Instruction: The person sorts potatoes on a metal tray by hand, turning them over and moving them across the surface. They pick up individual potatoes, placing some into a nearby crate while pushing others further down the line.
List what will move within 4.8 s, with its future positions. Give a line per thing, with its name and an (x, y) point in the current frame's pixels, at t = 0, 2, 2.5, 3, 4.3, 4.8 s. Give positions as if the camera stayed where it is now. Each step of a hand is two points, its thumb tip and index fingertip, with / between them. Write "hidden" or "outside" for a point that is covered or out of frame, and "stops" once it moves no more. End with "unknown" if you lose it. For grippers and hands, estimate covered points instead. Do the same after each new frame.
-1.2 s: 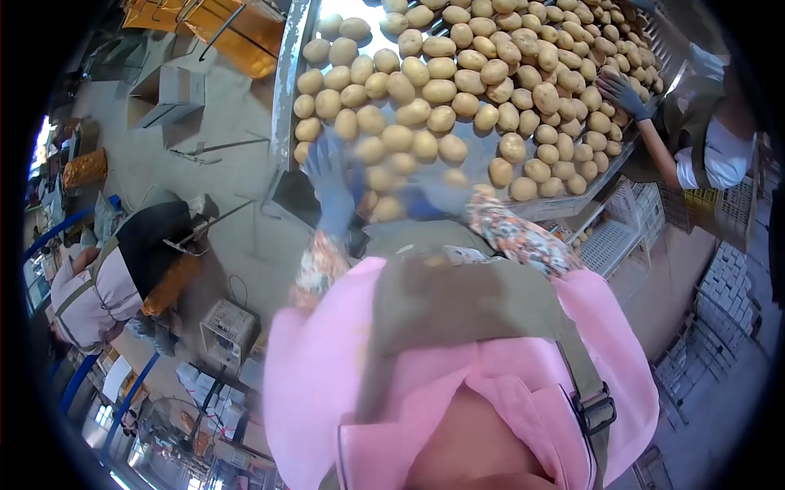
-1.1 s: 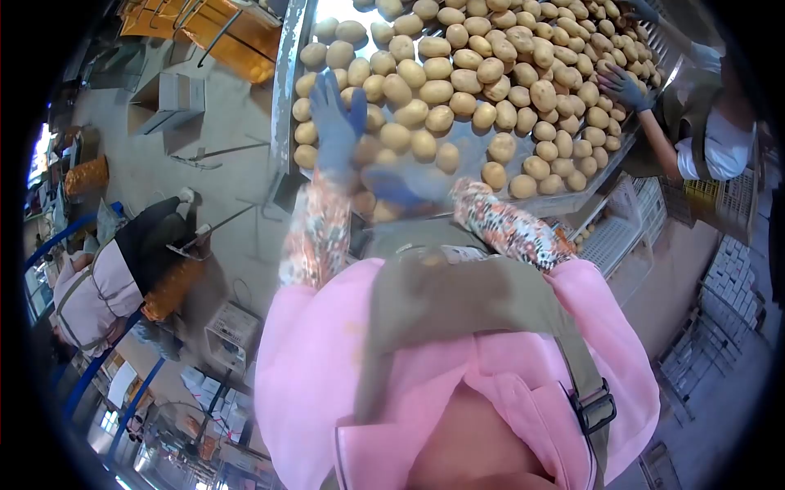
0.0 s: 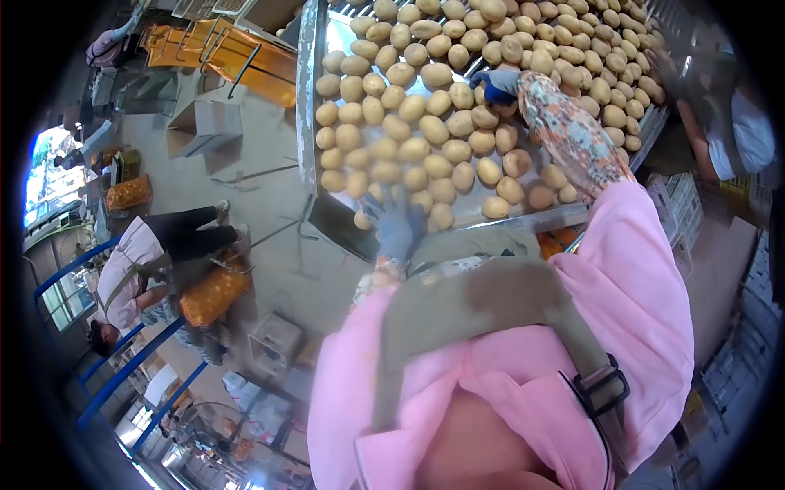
left hand: (421, 208)/(402, 182) (413, 187)/(394, 162) (413, 235)/(396, 208) (414, 234)/(398, 204) (389, 171)/(370, 154) (373, 218)/(348, 204)
right hand: (493, 102)/(474, 83) (602, 240)/(605, 233) (505, 175)/(512, 156) (461, 200)/(459, 183) (432, 220)/(426, 213) (451, 219)/(453, 186)

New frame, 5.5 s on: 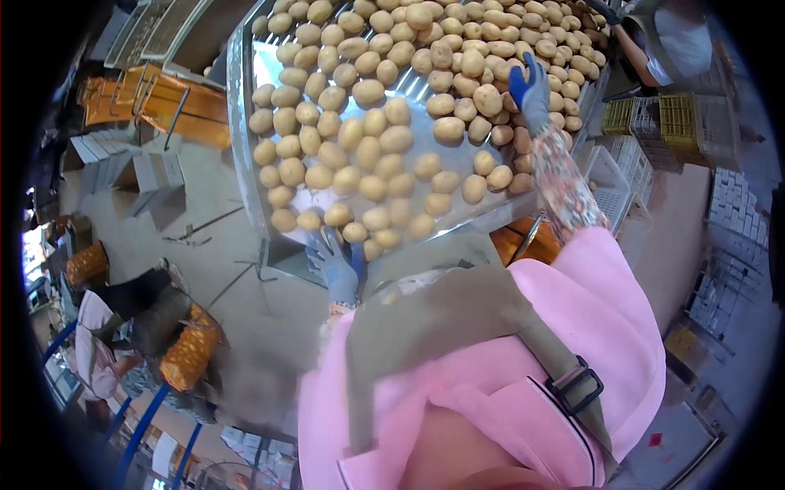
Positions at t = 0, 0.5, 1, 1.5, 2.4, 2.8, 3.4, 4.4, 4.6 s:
oval yellow potato: hidden hidden hidden hidden hidden hidden (363, 227) (363, 268) (353, 264)
left hand: (358, 244)/(324, 226) (357, 236)/(324, 218) (366, 255)/(344, 236) (376, 256)/(352, 247) (389, 190)/(370, 163) (362, 218)/(336, 207) (370, 243)/(351, 218) (354, 246)/(353, 227) (372, 239)/(372, 222)
right hand: (513, 67)/(519, 61) (399, 218)/(387, 209) (447, 221)/(435, 207) (485, 128)/(495, 104) (404, 242)/(397, 234) (412, 203)/(410, 185) (371, 217)/(360, 231) (367, 268)/(352, 256) (372, 287)/(355, 260)

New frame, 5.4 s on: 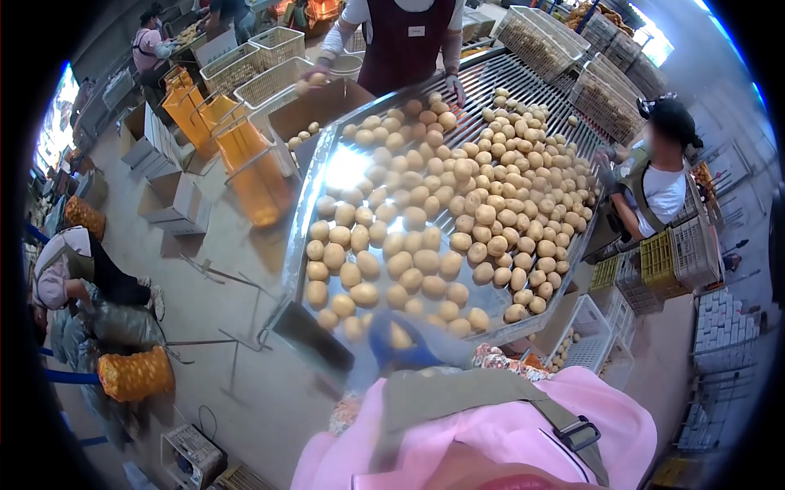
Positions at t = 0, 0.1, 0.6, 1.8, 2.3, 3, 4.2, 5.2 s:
left hand: (391, 324)/(393, 317) (391, 322)/(394, 317) (368, 313)/(373, 308) (338, 321)/(319, 309) (355, 325)/(341, 305) (347, 233)/(330, 217) (408, 331)/(400, 305) (375, 299)/(366, 274)
right hand: (399, 342)/(387, 326) (400, 345)/(387, 324) (428, 301)/(429, 270) (383, 329)/(368, 318) (384, 335)/(369, 326) (388, 265)/(374, 263) (433, 338)/(454, 313) (412, 286)/(402, 289)

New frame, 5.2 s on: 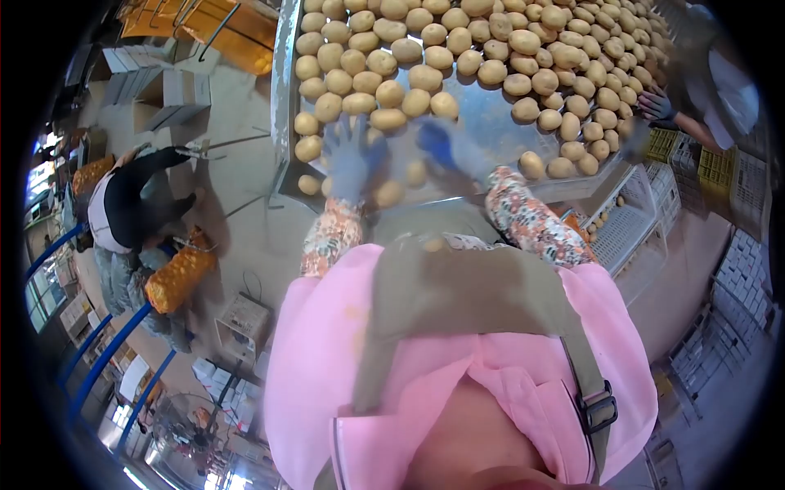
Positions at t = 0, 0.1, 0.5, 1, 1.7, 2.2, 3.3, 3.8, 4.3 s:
left hand: (383, 142)/(368, 114) (369, 161)/(359, 134) (394, 249)/(368, 221) (387, 236)/(368, 214) (370, 235)/(358, 218) (325, 178)/(327, 161) (387, 63)/(359, 40) (403, 177)/(394, 154) (348, 174)/(350, 168)
right hand: (430, 124)/(418, 127) (478, 118)/(479, 105) (504, 163)/(502, 149) (490, 174)/(490, 161) (509, 168)/(521, 150) (429, 177)/(443, 152) (482, 15)/outside (458, 150)/(447, 124) (401, 187)/(389, 170)

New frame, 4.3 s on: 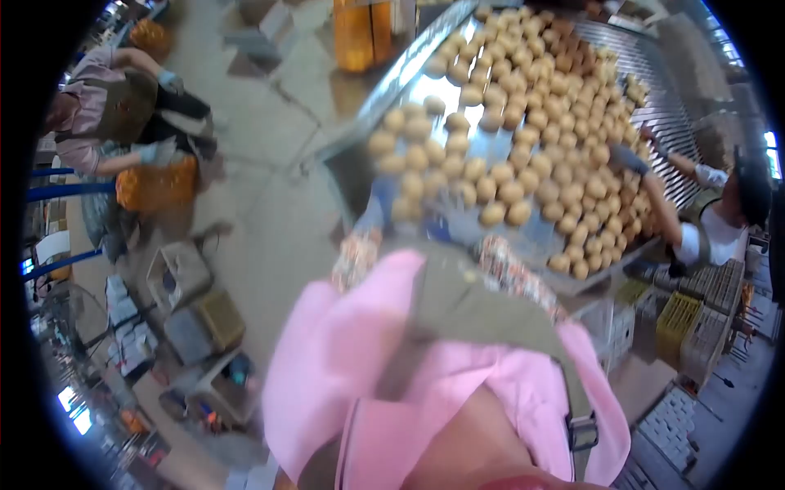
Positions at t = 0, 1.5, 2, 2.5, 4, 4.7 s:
round tan potato: hidden hidden hidden hidden (527, 195) (496, 184)
left hand: (396, 182)/(398, 180) (357, 144)/(352, 137) (360, 153)/(341, 136) (340, 144)/(326, 136) (438, 213)/(433, 185) (416, 198)/(412, 176)
right hand: (437, 215)/(434, 197) (439, 229)/(431, 215) (523, 197)/(529, 181) (460, 194)/(466, 167) (530, 175)/(536, 157) (496, 183)/(486, 183)

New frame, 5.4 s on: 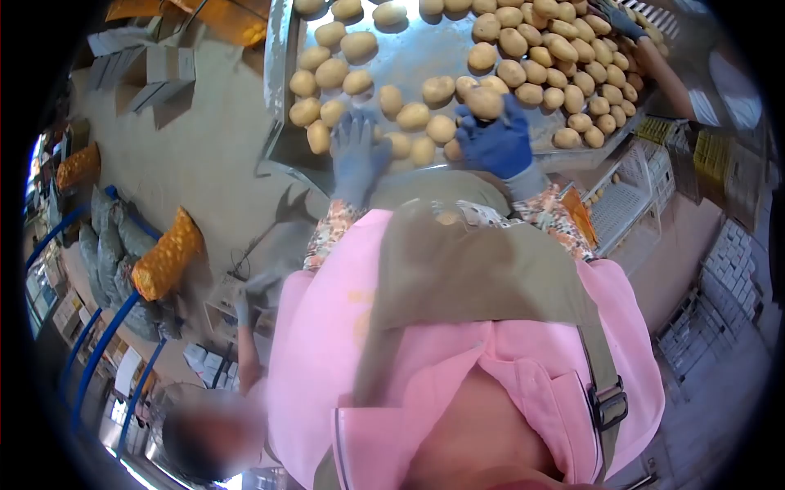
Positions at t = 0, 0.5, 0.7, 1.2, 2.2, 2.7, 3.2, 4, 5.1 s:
round tan potato: (485, 103) (449, 116) (447, 112) (459, 149) (486, 165) (511, 141) (509, 141) (487, 132) (527, 156)
large yellow potato: (357, 82) (357, 82) (365, 68) (423, 117) (480, 125) (509, 113) (485, 99) (485, 99) hidden
left hand: (387, 141)/(368, 114) (362, 102)/(373, 76) (368, 66)/(374, 58) (398, 74)/(433, 107) (412, 132)/(407, 119) (353, 162)/(338, 141) (419, 108)/(408, 77) (441, 104)/(443, 81) (394, 106)/(406, 109)
right hand: (480, 124)/(470, 103) (448, 118)/(450, 109) (443, 94)/(430, 101) (439, 138)/(428, 92) (505, 115)/(452, 125) (522, 115)/(494, 115) (502, 128)/(499, 112) (495, 115)/(471, 114) (530, 139)/(523, 127)

